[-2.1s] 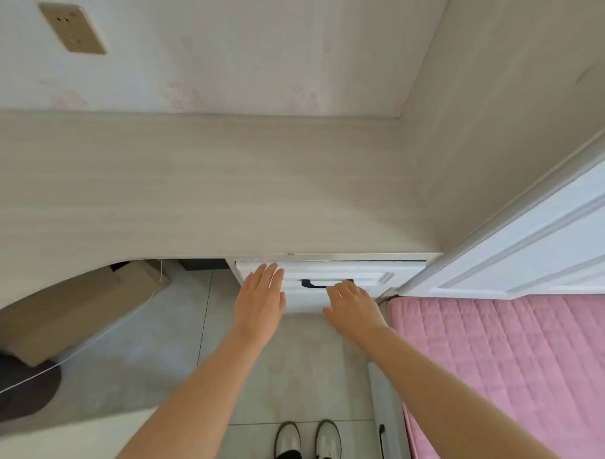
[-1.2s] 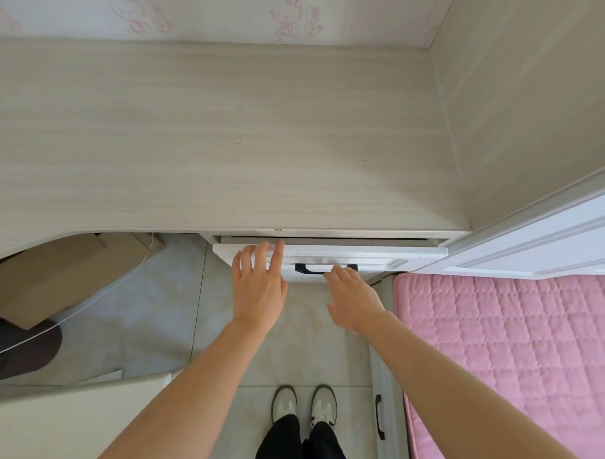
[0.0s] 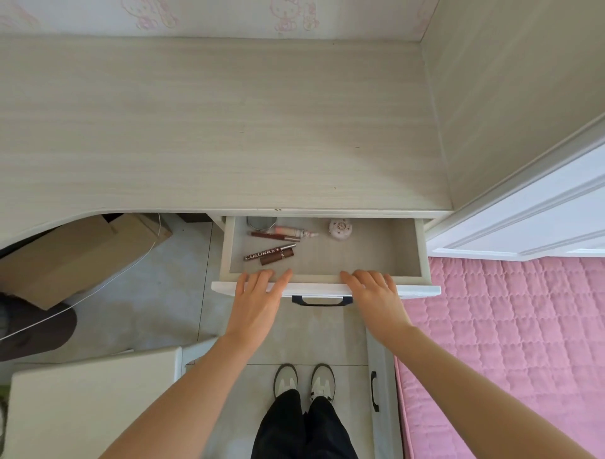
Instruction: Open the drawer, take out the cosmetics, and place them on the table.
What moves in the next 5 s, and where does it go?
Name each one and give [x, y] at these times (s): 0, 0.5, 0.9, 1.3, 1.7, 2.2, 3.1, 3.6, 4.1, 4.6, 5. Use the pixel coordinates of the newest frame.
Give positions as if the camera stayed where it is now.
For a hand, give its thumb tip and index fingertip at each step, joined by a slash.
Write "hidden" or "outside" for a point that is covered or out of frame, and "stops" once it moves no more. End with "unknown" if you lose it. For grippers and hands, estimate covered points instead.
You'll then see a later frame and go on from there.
white-fronted wooden drawer: [325, 257] [326, 273] [325, 285] [326, 297] stops
round silver compact with ring: [261, 222] [261, 222] [261, 222] [261, 222] [261, 222] [267, 250] [272, 262] [271, 261] [259, 234] [214, 156] [212, 111]
blue and rose-gold ornate compact: hidden [333, 243] [333, 243] [333, 243] [333, 243] [327, 240] [330, 247] [329, 252] [324, 227] [268, 147] [247, 108]
left hand: [269, 304]/[283, 275] [251, 368]/[280, 323] [269, 387]/[283, 348] [281, 328]/[280, 317] [268, 273]/[269, 257] [262, 269]/[259, 240] [267, 270]/[262, 248] [273, 264]/[263, 246] [264, 233]/[249, 211] [221, 156]/[211, 132] [216, 107]/[208, 87]
right hand: [368, 305]/[348, 276] [374, 361]/[351, 324] [363, 365]/[346, 338] [356, 343]/[350, 328] [345, 277]/[346, 267] [325, 252]/[342, 235] [334, 267]/[338, 240] [327, 267]/[328, 241] [320, 228]/[326, 209] [267, 151]/[272, 133] [248, 110]/[251, 95]

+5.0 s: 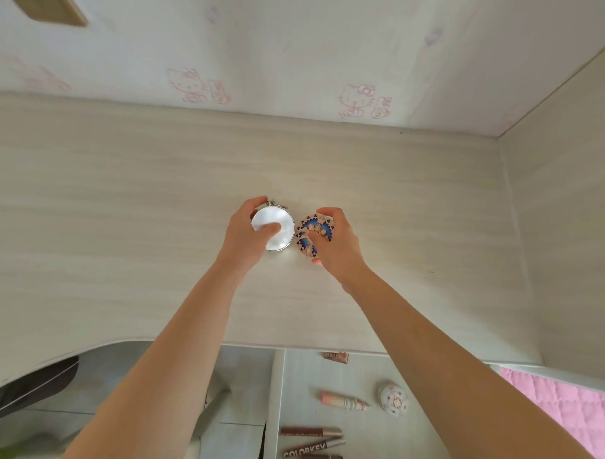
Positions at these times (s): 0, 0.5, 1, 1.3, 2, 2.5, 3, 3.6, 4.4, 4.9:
round silver compact with ring: [273, 228] [280, 234] [287, 226] [289, 226] [284, 225] stops
square brown eyeshadow palette: [336, 357] [336, 357] [336, 357] [336, 357] [336, 357] [336, 357] [340, 349] [345, 362] [344, 397] [304, 362]
white floral cosmetic jar: [393, 398] [393, 398] [393, 398] [393, 398] [393, 398] [393, 398] [394, 400] [389, 406] [396, 425] [374, 363]
left hand: [277, 224]/[268, 195] [280, 227]/[271, 204] [288, 218]/[280, 194] [288, 218]/[279, 198] [291, 281]/[288, 259] [341, 400]/[342, 381] [336, 355]/[330, 332] [346, 366]/[338, 351] [351, 400]/[335, 380] [306, 362]/[298, 345]
right hand: [314, 231]/[318, 210] [327, 232]/[328, 208] [327, 225]/[338, 214] [327, 222]/[339, 208] [363, 295]/[368, 264] [404, 405]/[398, 378] [394, 402]/[402, 382] [382, 411]/[395, 390] [377, 431]/[394, 403] [357, 366]/[374, 337]

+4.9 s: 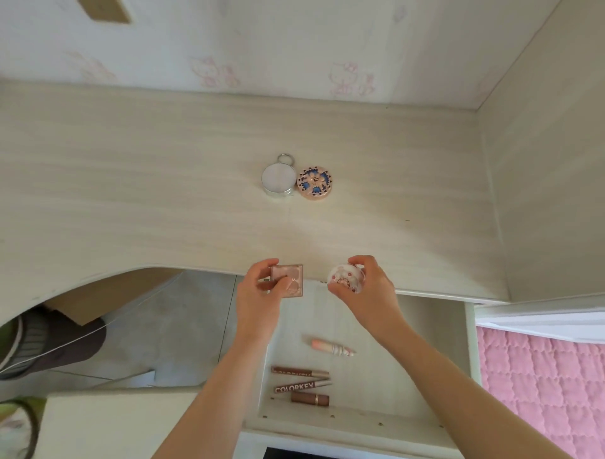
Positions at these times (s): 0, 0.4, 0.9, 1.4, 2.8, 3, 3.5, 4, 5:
square brown eyeshadow palette: [286, 280] [278, 237] [278, 227] [279, 229] [278, 212] stops
white floral cosmetic jar: [345, 280] [327, 233] [316, 225] [315, 228] [311, 211] stops
left hand: [288, 279]/[280, 262] [278, 232]/[270, 218] [277, 224]/[265, 210] [277, 225]/[265, 212] [273, 238]/[273, 208] [269, 257]/[272, 231] [291, 350]/[299, 332] [297, 375]/[302, 361] [295, 363]/[299, 353]
right hand: [330, 282]/[347, 260] [312, 234]/[332, 217] [305, 225]/[322, 207] [308, 228]/[318, 212] [312, 229]/[325, 196] [327, 243]/[337, 217] [346, 335]/[338, 313] [344, 355]/[341, 336] [341, 350]/[328, 330]

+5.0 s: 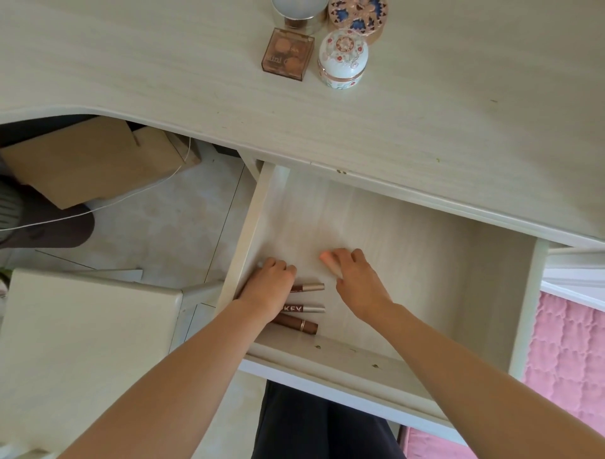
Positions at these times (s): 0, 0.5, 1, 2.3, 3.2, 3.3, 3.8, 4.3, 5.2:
peach tube with decorative cap: [332, 264] [334, 294] [313, 322] [352, 317] [458, 235] [469, 204] [470, 89] [461, 74] [442, 71]
short brown lipstick: [297, 324] [297, 324] [292, 324] [338, 314] [439, 212] [450, 180] [455, 70] [445, 56] [430, 55]
slim lip gloss with gold cap: [301, 288] [302, 285] [296, 293] [304, 288] [363, 194] [373, 167] [402, 67] [414, 48] [403, 52]
slim lip gloss with silver cap: [299, 309] [299, 309] [297, 309] [295, 292] [374, 213] [388, 184] [411, 80] [421, 59] [412, 56]
left hand: [283, 281]/[291, 272] [289, 287]/[291, 279] [292, 303]/[289, 293] [296, 293]/[293, 304] [385, 210]/[383, 206] [398, 179]/[398, 175] [414, 76]/[414, 71] [426, 54]/[423, 46] [409, 45]/[403, 46]
right hand: [343, 277]/[331, 251] [332, 300]/[337, 302] [324, 329]/[314, 324] [354, 329]/[347, 321] [433, 235]/[437, 224] [443, 201]/[449, 189] [450, 85]/[452, 80] [446, 64]/[451, 67] [451, 65]/[460, 57]

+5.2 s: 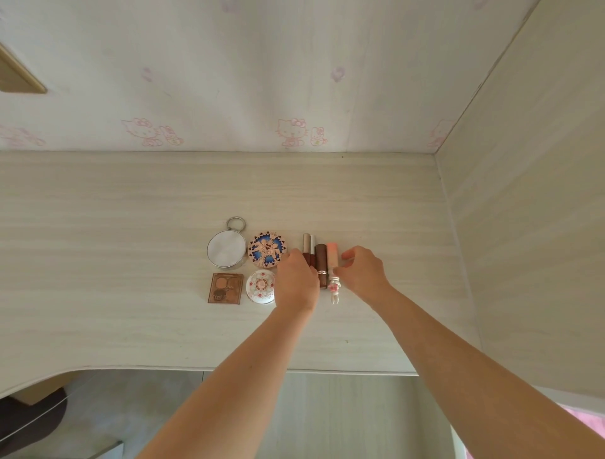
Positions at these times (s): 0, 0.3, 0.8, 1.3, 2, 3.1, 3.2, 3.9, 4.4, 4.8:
white-fronted wooden drawer: [336, 416] [336, 416] [336, 416] [336, 416] [333, 411] [336, 403] [336, 401] [334, 387] stops
left hand: [306, 265]/[303, 262] [301, 274]/[302, 265] [311, 311]/[315, 290] outside/[313, 427] outside outside outside outside/[316, 425] [304, 434]/[309, 414] [274, 427]/[283, 433]
right hand: [338, 268]/[343, 255] [338, 271]/[339, 261] [350, 313]/[346, 291] outside/[353, 430] outside outside outside [369, 439]/[348, 404] [385, 437]/[373, 425] [401, 431]/[403, 435]

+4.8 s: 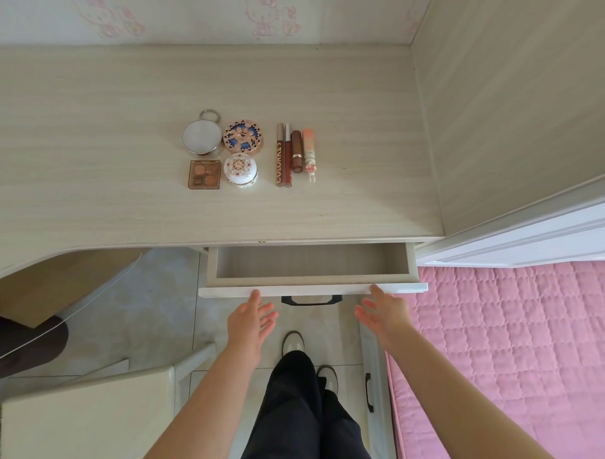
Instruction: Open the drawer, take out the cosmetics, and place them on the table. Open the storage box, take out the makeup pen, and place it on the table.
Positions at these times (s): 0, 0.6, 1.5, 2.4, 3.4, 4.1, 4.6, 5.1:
white-fronted wooden drawer: [313, 271] [313, 265] [311, 253] [313, 251] [313, 251] [313, 251] hidden hidden
left hand: [259, 293]/[267, 301] [257, 274]/[261, 277] [242, 247]/[261, 251] [282, 290]/[284, 280] outside outside outside outside
right hand: [368, 290]/[370, 295] [367, 274]/[366, 272] [372, 259]/[365, 255] [379, 291]/[375, 278] outside outside outside outside

